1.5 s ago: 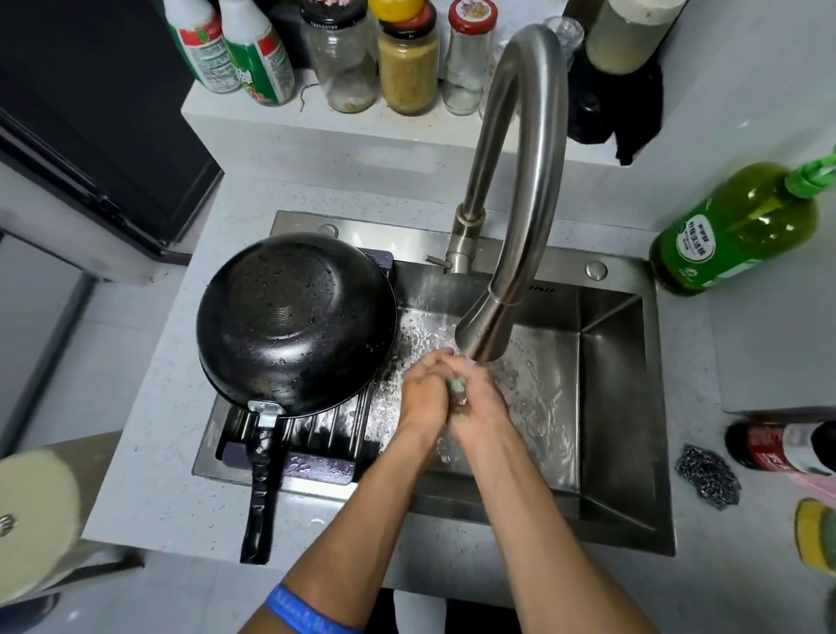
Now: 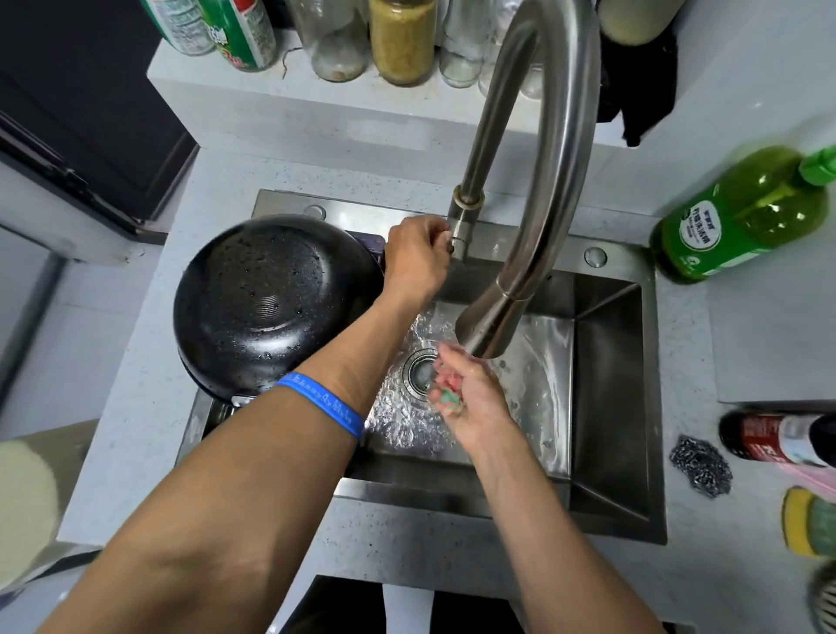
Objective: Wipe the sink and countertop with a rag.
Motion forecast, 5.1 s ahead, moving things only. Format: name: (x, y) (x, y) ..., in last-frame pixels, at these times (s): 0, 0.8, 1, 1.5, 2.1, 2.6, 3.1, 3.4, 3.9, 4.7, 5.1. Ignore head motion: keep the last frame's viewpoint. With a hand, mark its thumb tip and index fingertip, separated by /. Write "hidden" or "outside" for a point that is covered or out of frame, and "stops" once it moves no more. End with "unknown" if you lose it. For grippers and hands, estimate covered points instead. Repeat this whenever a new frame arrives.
pink and green rag: (448, 390) (453, 424) (460, 401) (533, 450) (637, 460) (672, 394) (692, 373) (653, 388) (686, 324) stops
steel pull-out faucet spray head: (491, 320) (491, 320) (491, 320) (491, 320) (491, 320) (491, 320) (491, 320) (491, 320) (491, 320) (490, 320) (567, 318)
steel gooseneck faucet spout: (568, 98) (568, 98) (568, 98) (568, 98) (568, 98) (568, 98) (568, 98) (568, 98) (568, 98) (552, 97) (623, 76)
left hand: (445, 234)/(451, 236) (440, 430)/(451, 421) (477, 444)/(464, 401) (528, 430)/(539, 440) (642, 484)/(630, 409) (652, 406)/(687, 365) (661, 360)/(700, 337) (649, 349)/(650, 343) (661, 318)/(673, 309) (457, 401)/(465, 391) (466, 245)/(461, 244)
right hand: (431, 356)/(430, 351) (464, 374)/(469, 390) (476, 366)/(444, 384) (546, 457)/(541, 433) (737, 439)/(722, 450) (755, 405)/(761, 387) (736, 414)/(751, 372) (720, 415)/(711, 423) (649, 379)/(663, 341) (467, 307)/(479, 281) (564, 283)/(558, 279)

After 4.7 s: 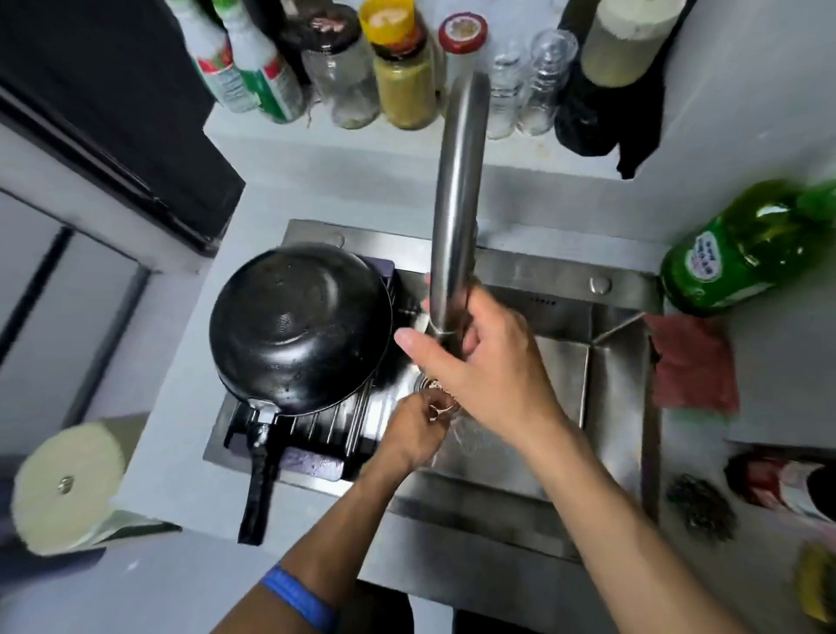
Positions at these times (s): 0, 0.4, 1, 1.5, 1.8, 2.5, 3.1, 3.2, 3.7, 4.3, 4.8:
steel pull-out faucet spray head: (445, 346) (526, 347) (525, 348) (578, 324) (595, 389) (408, 406) (449, 385) (487, 377) (490, 351) (448, 351) (443, 350)
steel gooseneck faucet spout: (461, 170) (547, 141) (585, 127) (620, 119) (613, 125) (510, 142) (535, 143) (539, 141) (502, 143) (479, 163) (478, 158)
small steel faucet lever: (452, 266) (452, 264) (440, 278) (440, 278) (440, 278) (440, 278) (440, 278) (440, 278) (440, 278) (436, 274) (451, 261)
left hand: (442, 417)/(451, 409) (454, 273)/(453, 272) (416, 305)/(417, 289) (365, 456)/(377, 447) (350, 498)/(359, 488) (320, 505)/(329, 499) (317, 484)/(326, 480) (328, 485)/(336, 479) (378, 477)/(382, 454) (432, 280)/(435, 272) (444, 267)/(437, 274)
right hand: (404, 337)/(429, 313) (512, 316)/(508, 313) (505, 334)/(503, 324) (568, 321)/(572, 324) (571, 367)/(591, 396) (397, 394)/(399, 393) (437, 383)/(436, 382) (460, 380)/(465, 385) (462, 347)/(476, 371) (422, 347)/(433, 327) (419, 347)/(424, 321)

